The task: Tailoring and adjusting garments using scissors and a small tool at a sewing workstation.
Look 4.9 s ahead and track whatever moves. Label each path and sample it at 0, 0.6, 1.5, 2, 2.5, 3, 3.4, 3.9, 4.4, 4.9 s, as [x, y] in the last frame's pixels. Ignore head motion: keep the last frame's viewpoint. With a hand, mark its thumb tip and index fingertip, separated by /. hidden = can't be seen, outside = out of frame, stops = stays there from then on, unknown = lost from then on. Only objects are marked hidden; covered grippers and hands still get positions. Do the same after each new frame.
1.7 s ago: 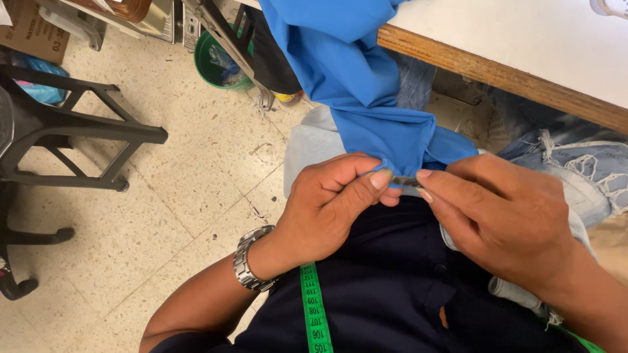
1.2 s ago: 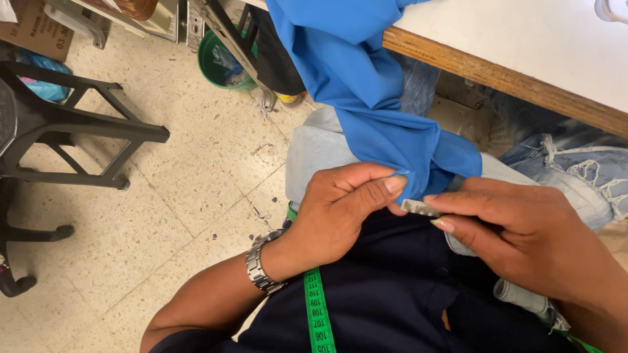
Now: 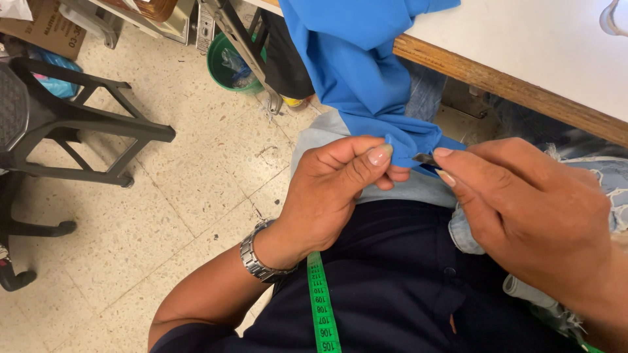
thin metal blade with red end: [430, 161] [423, 164] [406, 205] [426, 168] [424, 168] [483, 228] [452, 225] [471, 236] [457, 250] [467, 199]
left hand: [385, 157]/[396, 149] [393, 159]/[406, 160] [387, 157]/[399, 155] [391, 156]/[402, 153] [394, 160]/[403, 159] [396, 160]/[403, 161] [406, 171]/[411, 172] [409, 175]/[414, 173] [410, 176]/[413, 177] [397, 159]/[410, 164]
right hand: [452, 170]/[444, 155] [459, 168]/[436, 160] [438, 216]/[419, 199] [454, 175]/[442, 167] [457, 175]/[438, 167] [432, 208]/[443, 188] [433, 193]/[429, 193] [432, 189]/[434, 174] [438, 211]/[429, 206] [414, 179]/[424, 154]

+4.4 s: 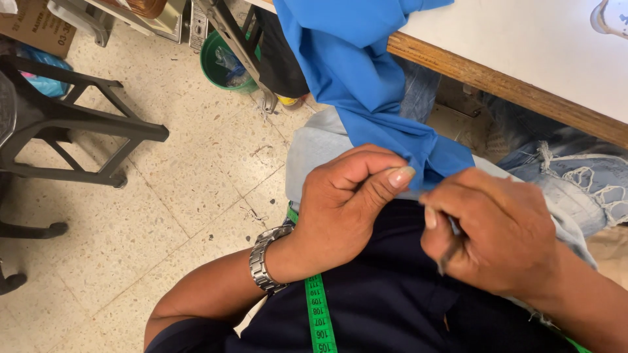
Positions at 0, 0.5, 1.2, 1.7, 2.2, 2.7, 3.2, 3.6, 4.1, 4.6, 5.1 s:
thin metal blade with red end: [453, 247] [469, 196] [493, 169] [489, 164] [496, 172] [496, 187] [594, 156] [485, 216] [461, 210] [511, 203] [494, 215]
left hand: [406, 173]/[410, 174] [393, 156]/[407, 161] [406, 151]/[407, 120] [411, 162]/[406, 127] [408, 161]/[404, 130] [415, 170]/[412, 137] [422, 170]/[418, 130] [413, 154]/[405, 124] [420, 170]/[412, 140] [417, 172]/[407, 136] [416, 172]/[402, 134]
right hand: [435, 208]/[426, 204] [410, 176]/[420, 151] [434, 157]/[419, 153] [430, 166]/[429, 171] [443, 164]/[430, 161] [431, 174]/[443, 145] [526, 137]/[524, 143] [446, 175]/[444, 173] [453, 162]/[440, 167] [471, 191]/[469, 192] [435, 187]/[458, 163]

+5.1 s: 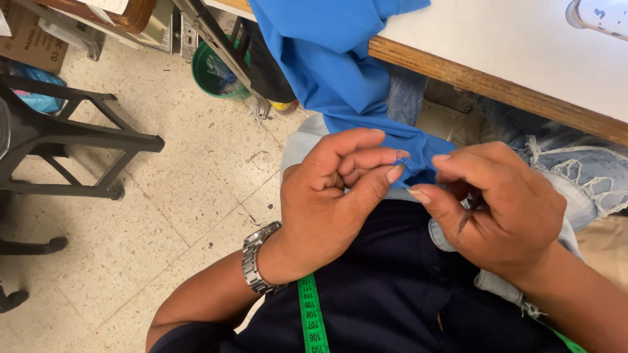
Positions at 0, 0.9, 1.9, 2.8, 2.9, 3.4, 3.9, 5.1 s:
blue fabric garment: [349, 84] [355, 76] [354, 78] [340, 92] [339, 90] [338, 90] [340, 93] [345, 92]
thin metal blade with red end: [468, 215] [476, 192] outside [575, 32] [575, 32] [575, 32] [575, 32] [548, 3]
left hand: [397, 174]/[382, 137] [427, 189]/[417, 126] [376, 121]/[375, 114] [378, 193]/[374, 211] [372, 179]/[382, 198] [365, 179]/[373, 203] [373, 188]/[382, 205] [370, 168]/[374, 197]
right hand: [417, 187]/[439, 163] [431, 170]/[419, 169] [559, 5]/outside [389, 166]/[391, 174] [394, 168]/[392, 173] [399, 163]/[397, 165] [384, 197]/[390, 186] [579, 33]/[577, 30]

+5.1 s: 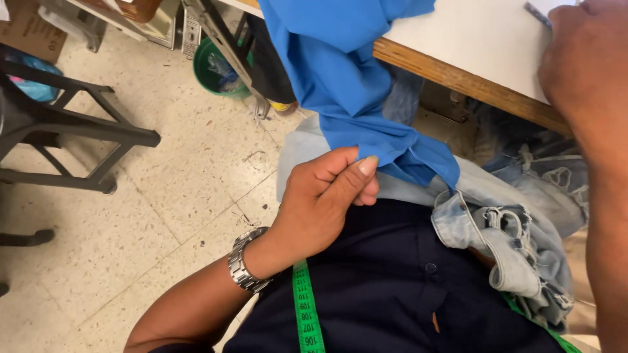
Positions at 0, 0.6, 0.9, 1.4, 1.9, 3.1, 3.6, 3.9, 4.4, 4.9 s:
thin metal blade with red end: [542, 18] [408, 167] [406, 165] [402, 170] [415, 170] [411, 172] [422, 196] [425, 178] [446, 176] [408, 182]
left hand: [372, 162]/[374, 191] [374, 167]/[372, 198] [375, 171]/[373, 199] [376, 174]/[371, 201] [375, 175]/[372, 204] [379, 180]/[378, 208] [372, 178]/[376, 198] [374, 181]/[378, 205] [371, 180]/[374, 208] [376, 186]/[377, 211]
right hand: [569, 48]/[568, 45] [426, 172]/[415, 156] [423, 167]/[417, 154] [425, 173]/[411, 164] [431, 182]/[429, 158] [429, 175]/[420, 166] [444, 204]/[428, 189] [441, 195]/[433, 165] [411, 236]/[427, 150] [425, 176]/[416, 175]

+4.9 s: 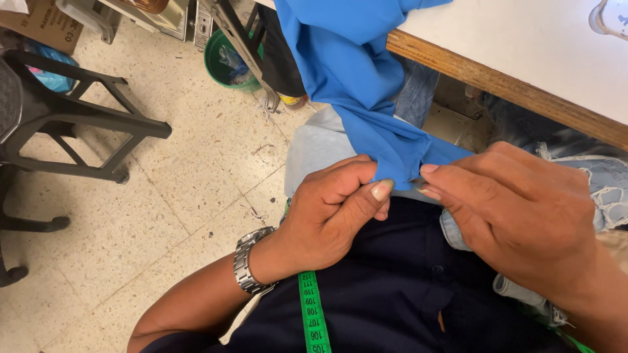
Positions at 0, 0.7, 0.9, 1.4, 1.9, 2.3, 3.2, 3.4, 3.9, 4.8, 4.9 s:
thin metal blade with red end: [420, 181] [439, 188] [435, 182] [454, 190] [423, 219] [419, 206] [409, 178] [410, 177] [410, 179] [415, 224] [413, 266]
left hand: [385, 184]/[386, 209] [383, 181]/[388, 204] [387, 186]/[390, 206] [383, 184]/[385, 208] [382, 172]/[386, 197] [375, 168]/[381, 191] [381, 176]/[387, 197] [381, 178]/[384, 198] [381, 178]/[386, 197] [382, 181]/[390, 189] [336, 133]/[344, 160]
right hand: [438, 175]/[428, 174] [447, 196]/[444, 175] [442, 182]/[444, 172] [428, 199]/[442, 171] [417, 171]/[423, 179] [430, 186]/[423, 163] [423, 177]/[423, 172] [424, 177]/[424, 172] [423, 176]/[424, 175] [432, 235]/[411, 223] [426, 276]/[402, 258]

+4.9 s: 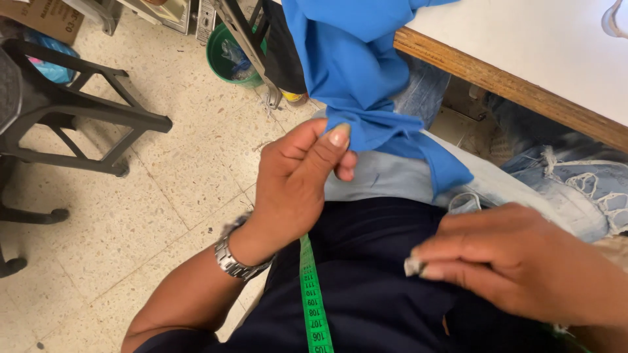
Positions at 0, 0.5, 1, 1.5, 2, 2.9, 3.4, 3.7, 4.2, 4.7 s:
blue fabric garment: [364, 83] [367, 82] [366, 84] [361, 79] [355, 67] [360, 69] [362, 70] stops
thin metal blade with red end: [417, 266] [484, 207] [463, 192] [453, 192] [444, 167] [431, 138] [458, 151] [466, 146] [487, 148] [474, 170]
left hand: [343, 130]/[350, 157] [371, 157]/[375, 175] [392, 188]/[380, 202] [385, 157]/[387, 171] [305, 64]/[314, 82] [347, 127]/[352, 115] [389, 147]/[387, 130] [384, 147]/[385, 159] [388, 159]/[403, 153] [391, 169]/[410, 149]
right hand: [430, 276]/[406, 258] [425, 203]/[432, 180] [405, 193]/[408, 191] [396, 177]/[398, 180] [405, 191]/[396, 189] [384, 128]/[380, 121] [403, 143]/[395, 132] [416, 140]/[400, 128] [436, 118]/[436, 120] [416, 156]/[415, 136]

